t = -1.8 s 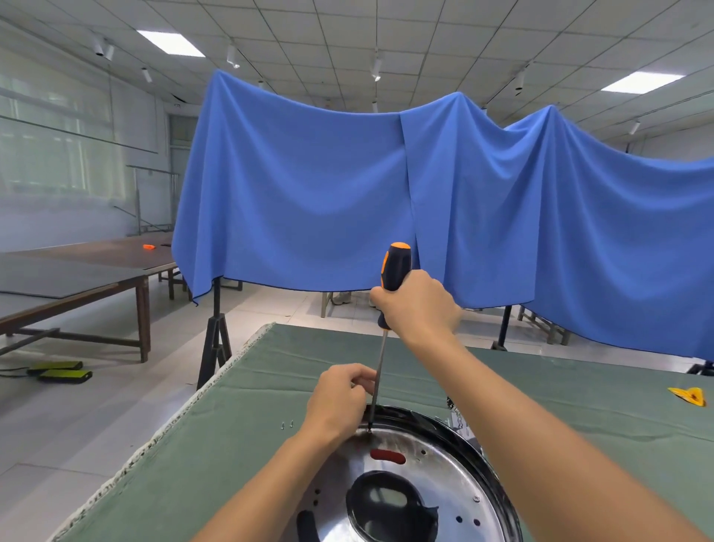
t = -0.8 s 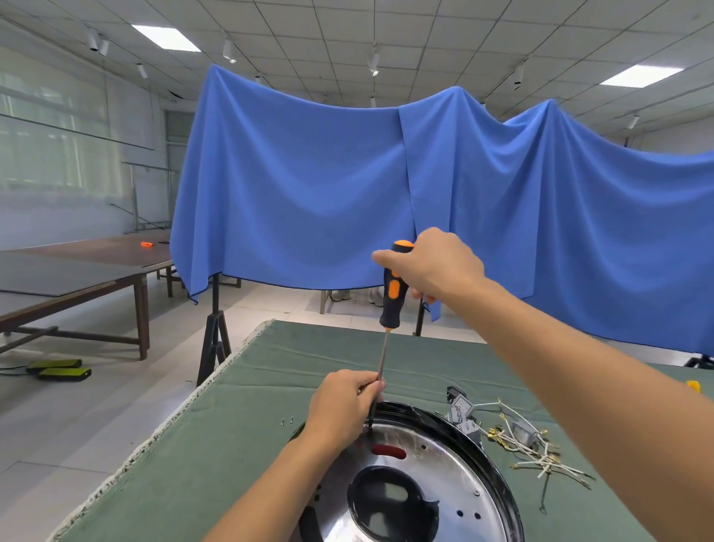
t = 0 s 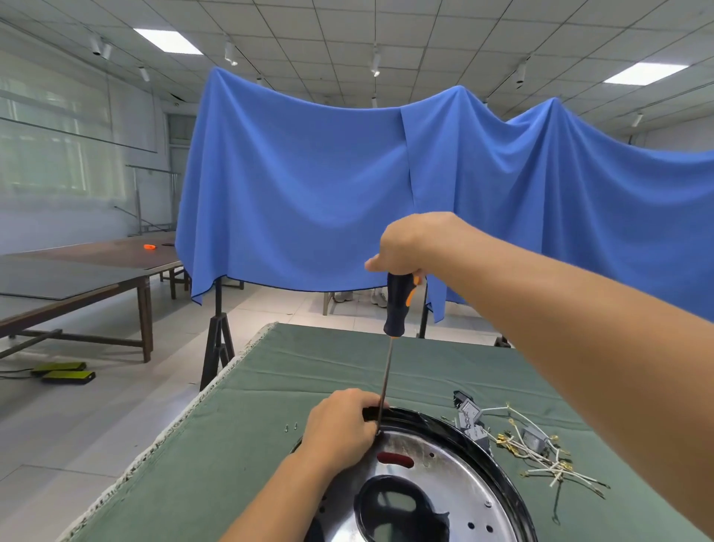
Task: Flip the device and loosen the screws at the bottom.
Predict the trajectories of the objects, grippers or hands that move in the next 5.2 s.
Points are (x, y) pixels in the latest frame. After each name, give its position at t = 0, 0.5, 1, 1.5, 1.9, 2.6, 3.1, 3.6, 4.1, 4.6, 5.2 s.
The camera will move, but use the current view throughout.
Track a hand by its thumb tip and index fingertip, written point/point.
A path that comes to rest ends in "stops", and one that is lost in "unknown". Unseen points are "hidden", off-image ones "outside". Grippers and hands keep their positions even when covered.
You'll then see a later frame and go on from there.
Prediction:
left hand: (376, 419)/(395, 403) (344, 418)/(371, 413) (351, 420)/(375, 417) stops
right hand: (376, 259)/(406, 268) (375, 254)/(405, 268) (403, 263)/(411, 275) (388, 287)/(387, 275) (387, 285)/(386, 280) (389, 263)/(383, 264) (371, 287)/(399, 281) (390, 270)/(396, 275) (390, 291)/(408, 289) (406, 273)/(419, 284) (365, 277)/(386, 280)

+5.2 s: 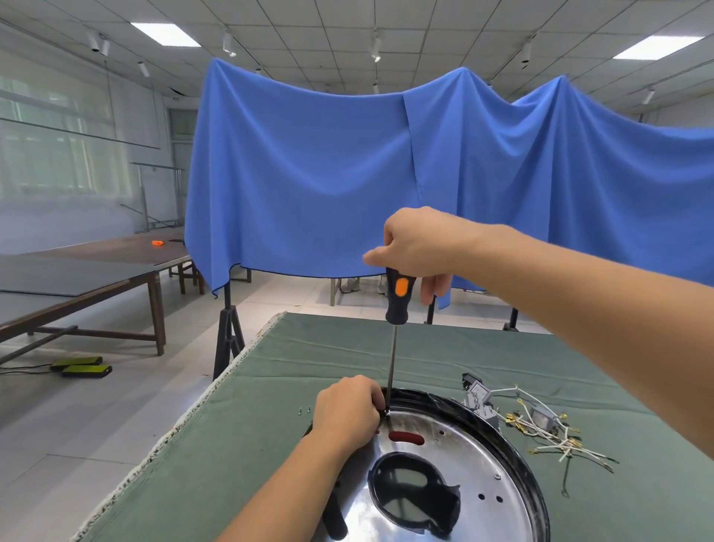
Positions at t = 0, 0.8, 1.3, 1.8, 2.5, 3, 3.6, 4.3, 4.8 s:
black and orange screwdriver: (396, 317) (407, 318) (432, 292) (431, 294) (403, 338) (387, 378) stops
left hand: (363, 401)/(385, 396) (383, 404)/(387, 398) (397, 404)/(394, 400) (387, 382)/(376, 396) (365, 360)/(370, 370) (277, 370)/(282, 371) (289, 401)/(296, 398) (285, 405)/(296, 410) (291, 405)/(297, 406)
right hand: (373, 260)/(393, 262) (395, 257)/(409, 264) (426, 221)/(437, 232) (439, 220)/(446, 235) (427, 308)/(423, 316) (400, 364)/(399, 367) (397, 385)/(399, 384) (394, 391)/(400, 391) (397, 391)/(401, 392)

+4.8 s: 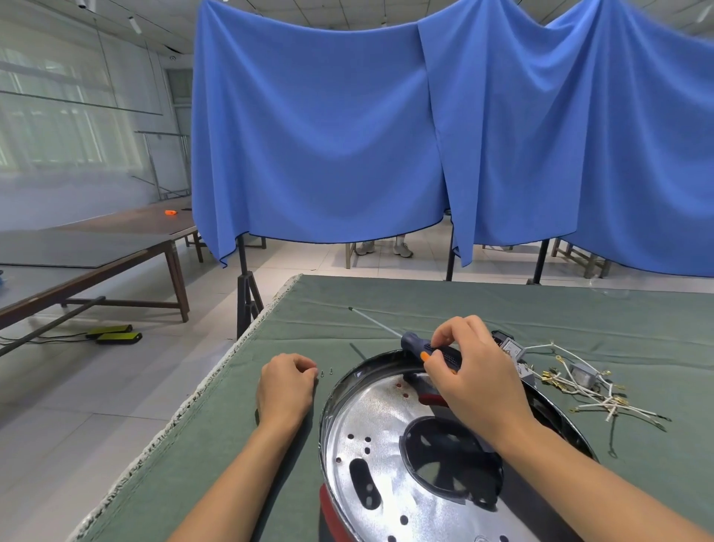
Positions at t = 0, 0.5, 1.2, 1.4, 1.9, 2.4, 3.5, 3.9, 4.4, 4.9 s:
black and orange screwdriver: (412, 342) (412, 341) (430, 333) (470, 318) (487, 338) (479, 333) (492, 312) (482, 305) (469, 303) (466, 306)
round black and silver metal casing: (452, 459) (452, 459) (452, 458) (445, 437) (465, 443) (452, 449) (451, 436) (442, 424) stops
red plastic base ring: (336, 519) (336, 519) (343, 540) outside outside outside outside (448, 515) (366, 504) (367, 509)
left hand: (313, 367)/(319, 368) (306, 369)/(310, 351) (367, 366)/(362, 387) (339, 366)/(358, 362) (365, 362)/(356, 372) (337, 368)/(340, 373) (422, 316)/(426, 314) (383, 358)/(392, 346) stops
right hand: (427, 351)/(432, 352) (427, 348)/(435, 349) (447, 351)/(443, 333) (486, 333)/(485, 320) (503, 351)/(501, 341) (495, 342)/(495, 333) (492, 299)/(485, 296) (476, 283)/(486, 307) (465, 283)/(475, 303) (462, 287)/(470, 308)

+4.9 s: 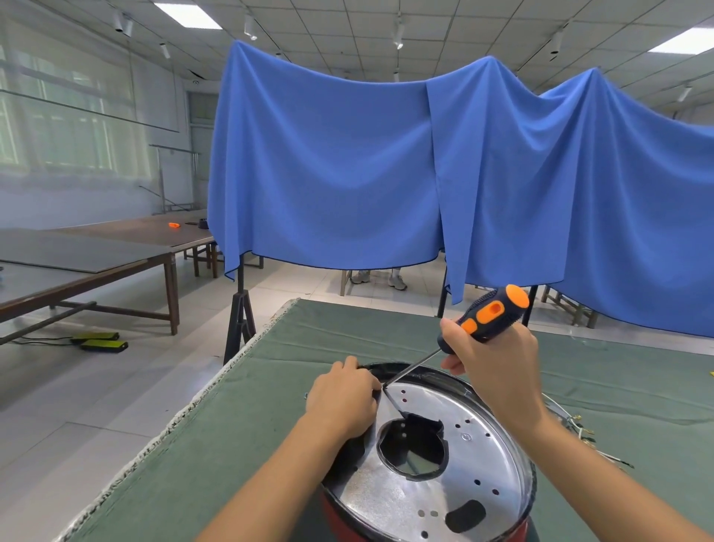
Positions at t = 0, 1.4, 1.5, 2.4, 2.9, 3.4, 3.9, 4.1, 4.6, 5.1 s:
black and orange screwdriver: (448, 342) (418, 316) (412, 312) (437, 303) (444, 298) (425, 300) (434, 302) (428, 302) (421, 304) (418, 301)
round black and silver metal casing: (421, 450) (423, 454) (422, 457) (419, 476) stops
red plastic base ring: (345, 527) outside (347, 537) hidden hidden hidden hidden hidden hidden hidden
left hand: (371, 388)/(382, 375) (366, 389)/(368, 382) (370, 393)/(376, 384) (402, 387)/(408, 391) (423, 376)/(406, 398) (420, 376)/(408, 392) (393, 392)/(410, 393) (387, 388)/(407, 389) stops
right hand: (446, 325)/(452, 344) (412, 299)/(424, 313) (402, 294)/(415, 306) (434, 283)/(440, 293) (447, 240)/(463, 249) (416, 227)/(434, 235) (427, 229)/(450, 239) (421, 239)/(441, 251) (406, 240)/(425, 248) (407, 239)/(413, 247)

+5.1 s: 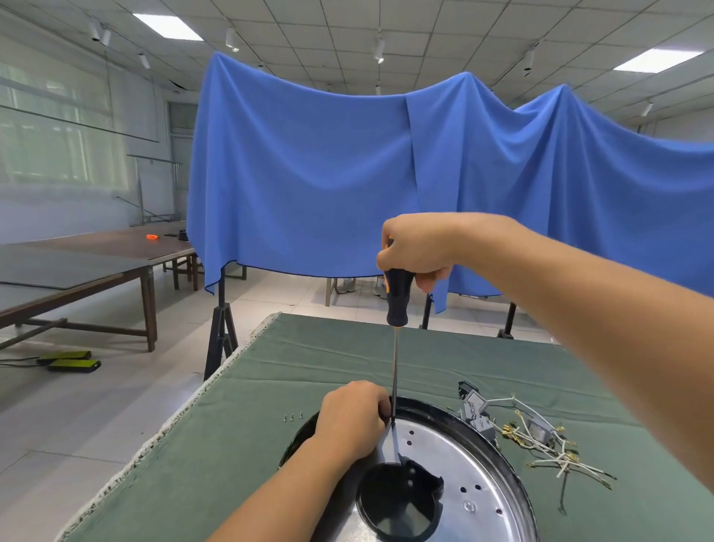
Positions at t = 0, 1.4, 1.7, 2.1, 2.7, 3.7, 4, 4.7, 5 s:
black and orange screwdriver: (397, 318) (412, 321) (411, 325) (417, 327) (414, 326) (411, 325) (415, 328) (430, 314) (465, 312)
left hand: (368, 407)/(390, 403) (370, 404)/(390, 403) (370, 406)/(390, 404) (371, 406)/(390, 402) (372, 406)/(391, 403) (374, 406)/(390, 403) (384, 409)/(391, 405) (394, 406)/(387, 409) (391, 394)/(377, 413)
right hand: (385, 255)/(392, 263) (429, 275)/(409, 270) (405, 267)/(415, 272) (403, 266)/(412, 263) (387, 274)/(421, 276) (409, 286)/(409, 268) (415, 274)/(411, 272) (429, 241)/(444, 249) (487, 241)/(497, 256)

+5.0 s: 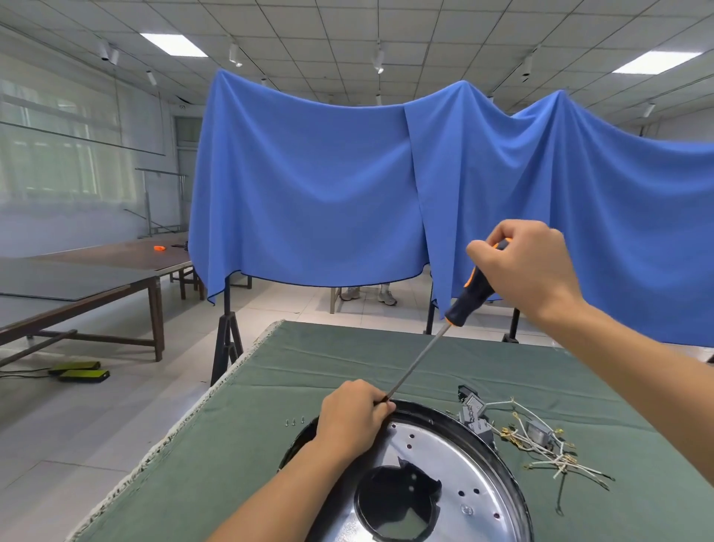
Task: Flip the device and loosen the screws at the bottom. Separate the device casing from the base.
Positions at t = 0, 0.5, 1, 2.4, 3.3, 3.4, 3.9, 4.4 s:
black and orange screwdriver: (456, 315) (490, 320) (496, 345) (407, 381) (396, 395) (404, 390) hidden hidden
round black and silver metal casing: (403, 502) (403, 502) (403, 502) (403, 502) (403, 502) (403, 502) (393, 517) (407, 490)
left hand: (390, 396)/(376, 415) (386, 379)/(384, 391) (367, 389)/(368, 403) (254, 412)/(258, 407) (269, 409)/(278, 411) (260, 408)/(272, 406) (322, 425)/(326, 438) (322, 370)/(324, 403)
right hand: (476, 246)/(486, 260) (540, 263)/(539, 282) (544, 304)/(550, 325) (432, 368)/(428, 388) (418, 379)/(418, 393) (430, 374)/(428, 389) (492, 440)/(496, 445) (499, 436)/(514, 462)

